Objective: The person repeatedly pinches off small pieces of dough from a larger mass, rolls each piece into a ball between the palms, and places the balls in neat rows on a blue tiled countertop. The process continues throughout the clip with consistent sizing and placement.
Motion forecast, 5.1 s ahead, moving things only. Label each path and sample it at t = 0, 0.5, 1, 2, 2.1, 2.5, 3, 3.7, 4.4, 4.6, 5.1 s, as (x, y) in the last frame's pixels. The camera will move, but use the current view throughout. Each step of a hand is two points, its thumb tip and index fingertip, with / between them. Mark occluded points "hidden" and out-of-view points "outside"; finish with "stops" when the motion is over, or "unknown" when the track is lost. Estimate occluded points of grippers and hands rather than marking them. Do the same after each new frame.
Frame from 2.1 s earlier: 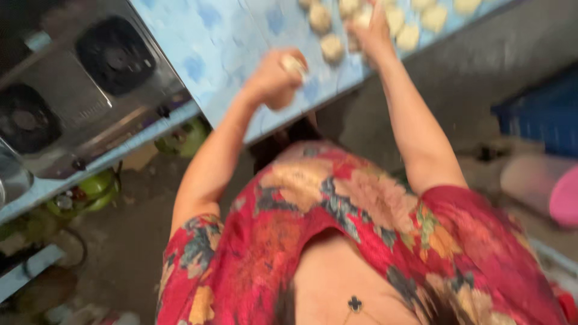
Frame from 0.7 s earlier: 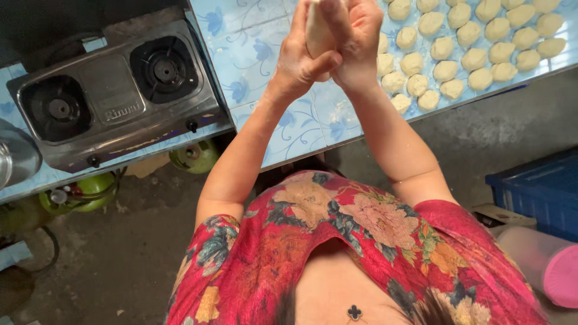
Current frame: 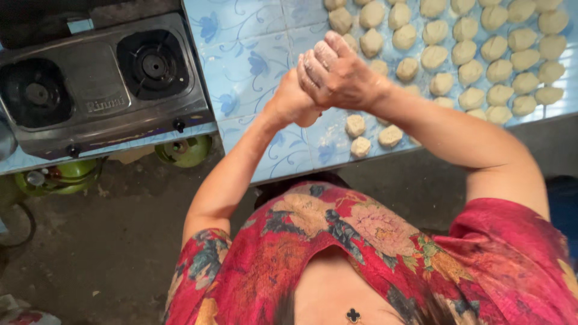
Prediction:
short dough log: (309, 95) (270, 102) (248, 120) (265, 27) (272, 29) (328, 123) (259, 139) (247, 141) (306, 129) (315, 135) (344, 134)
small dough ball: hidden hidden hidden hidden hidden (307, 13) outside hidden hidden hidden hidden
left hand: (322, 101)/(319, 87) (284, 98)/(280, 90) (252, 104)/(250, 99) (282, 54)/(272, 7) (287, 59)/(283, 28) (332, 136)/(336, 126) (270, 128)/(274, 133) (256, 134)/(260, 138) (303, 115)/(314, 123) (308, 116)/(322, 124) (345, 120)/(351, 120)

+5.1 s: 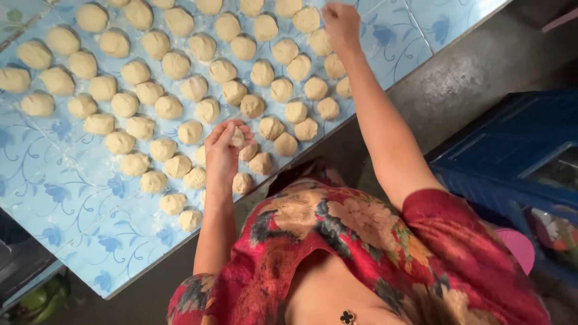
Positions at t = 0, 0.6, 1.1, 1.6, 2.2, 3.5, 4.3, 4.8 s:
short dough log: (237, 136) (250, 125) (285, 14) (284, 29) (285, 28) (279, 45) (285, 40) (283, 55)
small dough scrap: hidden outside (291, 8) hidden hidden hidden hidden hidden
left hand: (231, 122)/(239, 120) (243, 114)/(251, 110) (255, 19)/outside (294, 34)/(287, 15) (289, 34)/(278, 12) (278, 43)/(283, 24) (276, 42)/(282, 28) (258, 45)/(278, 35)
right hand: (323, 7)/(327, 17) outside (292, 31)/(284, 3) (292, 28)/(277, 11) (303, 27)/(286, 6) (287, 46)/(277, 32) (289, 53)/(284, 43) (292, 66)/(280, 47)

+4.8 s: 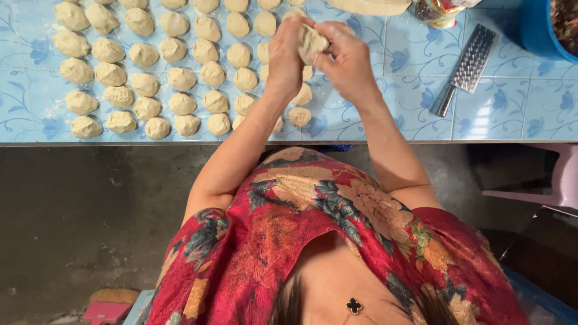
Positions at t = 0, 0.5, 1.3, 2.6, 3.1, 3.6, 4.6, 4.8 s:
short dough log: (309, 41) (309, 51) (305, 64) (272, 35) (231, 70) outside hidden hidden
left hand: (293, 17)/(313, 22) (299, 13)/(325, 20) (309, 24)/(316, 50) (249, 16)/(276, 12) (142, 98)/(158, 99) (110, 163)/(124, 161) (149, 107)/(160, 109) (232, 88)/(236, 90)
right hand: (312, 54)/(313, 31) (319, 43)/(317, 37) (310, 48)/(310, 42) (273, 48)/(277, 20) (231, 53)/(223, 53) outside (330, 113)/(336, 102) (388, 84)/(390, 74)

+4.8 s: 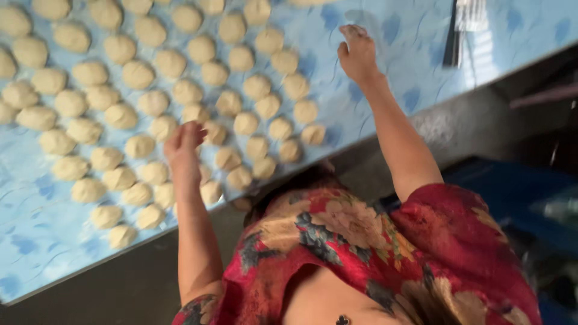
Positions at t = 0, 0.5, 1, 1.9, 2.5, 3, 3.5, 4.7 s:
long dough log: hidden outside outside (357, 8) (355, 21) (367, 54) (395, 72) (374, 32)
right hand: (344, 40)/(342, 29) outside unknown

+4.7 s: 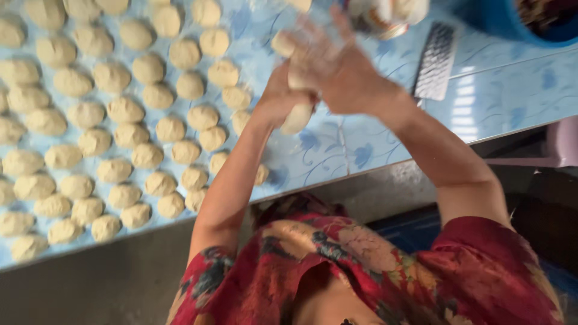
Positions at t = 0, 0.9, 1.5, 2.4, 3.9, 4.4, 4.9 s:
long dough log: (300, 92) (278, 56) (287, 39) (270, 119) (267, 90) (306, 151) (263, 46)
left hand: (314, 99)/(311, 58) (283, 57)/(277, 39) (282, 13)/outside (296, 102)/(295, 94) (291, 96)/(287, 53) (303, 111)/(304, 103) (249, 38)/(266, 30)
right hand: (315, 83)/(288, 51) (313, 40)/(295, 24) (277, 13)/(290, 2) (289, 54)/(289, 42) (284, 80)/(260, 60) (302, 56)/(304, 50) (278, 38)/(280, 8)

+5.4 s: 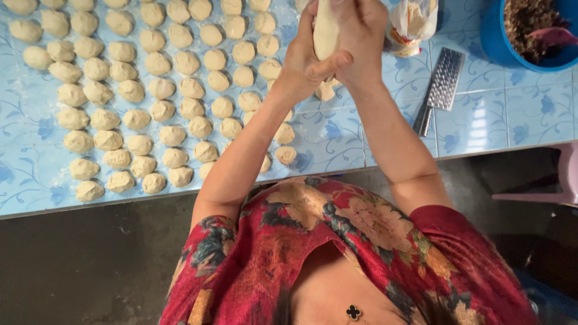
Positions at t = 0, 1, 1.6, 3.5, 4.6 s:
long dough log: (327, 36) (325, 114) (195, 133) (103, 165) (112, 157)
small dough ball: hidden (328, 67) (291, 105) (132, 76) hidden
left hand: (341, 45)/outside (340, 108)/(334, 97) (175, 113)/(187, 113) (78, 158)/(99, 152) (123, 150)/(107, 146)
right hand: (338, 4)/(333, 4) (324, 66)/(331, 45) (295, 83)/(281, 94) (103, 91)/(103, 82) (367, 101)/(376, 96)

